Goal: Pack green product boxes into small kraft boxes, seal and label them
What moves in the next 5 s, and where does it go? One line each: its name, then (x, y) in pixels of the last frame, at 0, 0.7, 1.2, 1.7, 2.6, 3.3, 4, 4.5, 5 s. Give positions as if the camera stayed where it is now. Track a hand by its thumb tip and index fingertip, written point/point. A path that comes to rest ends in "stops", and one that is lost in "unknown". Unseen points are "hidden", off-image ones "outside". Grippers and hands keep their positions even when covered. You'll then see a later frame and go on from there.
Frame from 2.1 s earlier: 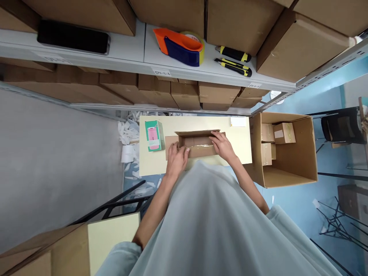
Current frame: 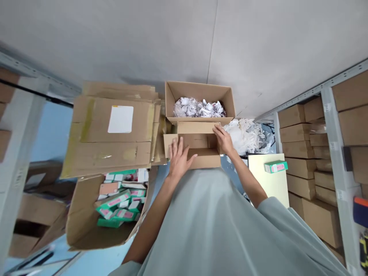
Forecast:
small kraft box: (197, 146) (195, 137) (195, 139) (195, 140) (197, 138) stops
clear plastic wrap piece: hidden hidden hidden (178, 114) (210, 138) (209, 136) (204, 136) stops
clear plastic wrap piece: hidden hidden hidden hidden hidden hidden (192, 105) (191, 98) (212, 103)
left hand: (196, 155)/(192, 146) (197, 154)/(193, 143) (197, 153)/(192, 143) (196, 147)/(191, 139) (213, 140)/(209, 129) (207, 142)/(206, 136) (195, 138)/(195, 132) (195, 136)/(195, 132) (201, 131)/(190, 117)
right hand: (216, 133)/(211, 130) (215, 119)/(214, 119) (170, 109)/(174, 109) (175, 116)/(176, 112) (213, 139)/(212, 139) (212, 139)/(208, 138) (183, 105)/(183, 101) (196, 99)/(196, 99) (216, 109)/(215, 109)

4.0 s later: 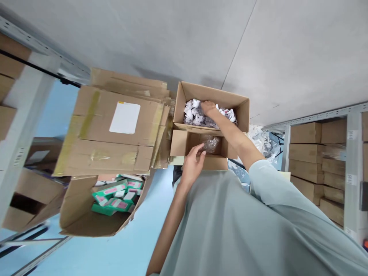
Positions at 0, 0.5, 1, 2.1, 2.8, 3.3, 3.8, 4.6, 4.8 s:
small kraft box: (202, 148) (202, 148) (202, 148) (202, 148) (202, 148) (208, 149) (214, 160) (261, 226) (272, 232)
clear plastic wrap piece: (211, 144) (211, 144) (211, 144) (211, 144) (211, 144) (211, 144) (221, 159) (257, 228) (267, 232)
clear plastic wrap piece: (204, 110) (206, 104) (229, 116) (198, 162) (196, 146) (199, 145) (207, 155) (252, 208) (263, 213)
left hand: (204, 151)/(205, 144) (204, 150)/(205, 144) (213, 148)/(203, 130) (195, 162)/(199, 153) (196, 150)/(196, 140) (190, 153)/(184, 142) unknown
right hand: (195, 109)/(196, 105) (211, 106)/(210, 106) (233, 125)/(231, 123) (200, 170)/(198, 159) (194, 144)/(196, 142) (227, 152)/(229, 147) (233, 170)/(236, 167) (261, 249)/(262, 247) (270, 252)/(270, 252)

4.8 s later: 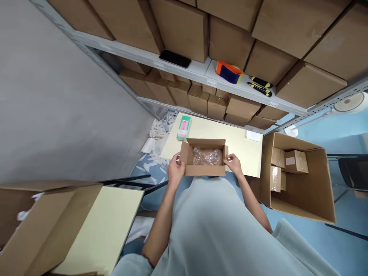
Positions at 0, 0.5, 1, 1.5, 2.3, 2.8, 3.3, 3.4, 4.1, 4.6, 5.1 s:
small kraft box: (205, 157) (214, 141) (213, 138) (210, 134) (215, 142) (215, 142) (214, 143) (214, 142) (205, 159) (111, 230) (62, 256)
clear plastic wrap piece: (213, 156) (219, 143) (218, 147) (218, 147) (218, 147) (218, 147) (218, 147) (219, 148) (211, 165) (118, 232) (66, 256)
clear plastic wrap piece: (199, 156) (206, 143) (207, 147) (207, 147) (207, 147) (207, 147) (207, 147) (205, 148) (197, 167) (114, 238) (78, 262)
green and pink product box: (184, 128) (184, 128) (184, 126) (184, 116) (217, 140) (216, 140) (214, 139) (214, 138) (204, 155) (102, 229) (52, 260)
left hand: (182, 161)/(181, 153) (194, 139)/(192, 135) (189, 137)/(179, 131) (182, 129)/(179, 122) (205, 142)/(210, 136) (208, 141)/(211, 138) (200, 144)/(196, 138) (200, 144)/(196, 137) (183, 169)/(182, 162) (83, 271)/(73, 266) outside
right hand: (225, 161)/(227, 159) (231, 147)/(234, 146) (231, 144)/(234, 144) (227, 137)/(229, 135) (227, 142)/(224, 139) (225, 141)/(223, 141) (231, 148)/(235, 147) (230, 147)/(234, 146) (225, 162)/(229, 160) (139, 206)/(147, 195) (90, 217)/(95, 208)

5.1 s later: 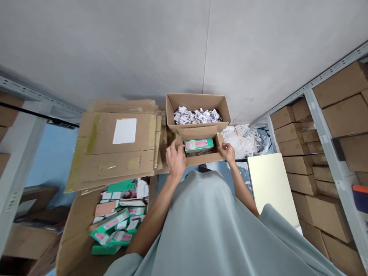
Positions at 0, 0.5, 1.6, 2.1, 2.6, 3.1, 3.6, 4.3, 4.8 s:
small kraft box: (200, 146) (201, 146) (200, 146) (200, 146) (200, 146) (200, 146) (200, 146) (202, 146) (231, 177)
clear plastic wrap piece: (205, 152) (206, 147) (206, 147) (206, 147) (206, 147) (206, 147) (206, 147) (210, 150) (235, 185)
clear plastic wrap piece: (193, 153) (192, 151) (192, 151) (192, 151) (192, 151) (192, 151) (192, 151) (196, 153) (222, 179)
green and pink product box: (199, 144) (199, 140) (199, 140) (199, 140) (199, 140) (199, 140) (199, 140) (202, 143) (231, 174)
crumpled white paper: hidden hidden (210, 114) (201, 138) (197, 137) (197, 137) (197, 137) (199, 141) (231, 170)
crumpled white paper: hidden hidden hidden hidden hidden (208, 121) (204, 138) (210, 140) (242, 175)
left hand: (181, 154)/(185, 147) (181, 147)/(179, 137) (189, 130)/(186, 123) (188, 131)/(186, 123) (188, 130)/(185, 123) (189, 130)/(185, 123) (189, 131)/(184, 124) (179, 154)/(176, 154) (210, 173)/(207, 173)
right hand: (219, 148)/(222, 146) (219, 146)/(222, 144) (213, 118)/(210, 114) (208, 135)/(204, 132) unknown

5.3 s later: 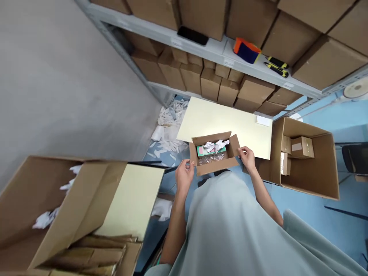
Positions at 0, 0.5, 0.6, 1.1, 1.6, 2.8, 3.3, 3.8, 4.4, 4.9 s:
small kraft box: (213, 153) (230, 127) (231, 126) (228, 126) (226, 126) (225, 128) (226, 128) (227, 122) stops
clear plastic wrap piece: (219, 157) (236, 130) (237, 129) (233, 127) (233, 127) (233, 127) (233, 127) hidden hidden hidden
clear plastic wrap piece: (205, 160) (223, 129) (224, 128) (226, 127) (226, 127) (226, 127) (226, 127) hidden hidden hidden
green and pink product box: (211, 149) (230, 123) (231, 122) (229, 121) (229, 121) (229, 121) (229, 121) (229, 121) hidden hidden
crumpled white paper: (209, 146) (228, 120) (229, 120) (226, 123) hidden hidden hidden hidden hidden hidden
crumpled white paper: (221, 144) (238, 123) (239, 122) (236, 121) (236, 121) (231, 128) (231, 130) hidden hidden hidden
left hand: (193, 162)/(191, 162) (213, 127)/(213, 128) (216, 128)/(215, 126) (221, 128)/(228, 125) (219, 129)/(223, 127) (219, 130)/(215, 121) (221, 143)/(217, 126) (213, 122)/(210, 104) (215, 122)/(216, 125) (216, 122)/(217, 124)
right hand: (238, 147)/(239, 152) (249, 130)/(248, 136) (248, 130)/(247, 136) (243, 130)/(242, 134) (240, 130)/(239, 133) (229, 131)/(229, 132) (233, 148)/(231, 134) (236, 130)/(242, 113) (239, 128)/(237, 128) (237, 129)/(236, 126)

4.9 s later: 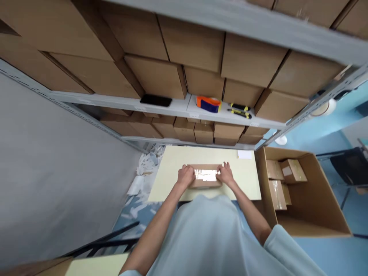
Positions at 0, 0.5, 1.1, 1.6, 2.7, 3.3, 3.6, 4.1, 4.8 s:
orange and blue tape dispenser: (209, 104) (206, 105) (206, 106) (206, 160) (203, 185) (204, 187) (203, 189) (211, 183) (214, 173)
left hand: (193, 174)/(195, 175) (202, 118)/(207, 118) (198, 134)/(204, 129) (202, 174)/(203, 170) (193, 179)/(194, 178) (196, 178)/(195, 180) (189, 175)/(189, 177) (172, 168)/(172, 169) (180, 171)/(179, 177)
right hand: (218, 175)/(218, 171) (209, 119)/(208, 108) (210, 115)/(210, 111) (203, 171)/(204, 166) (201, 199)/(205, 191) (202, 196)/(204, 188) (198, 193)/(201, 191) (203, 184)/(211, 188) (205, 176)/(215, 176)

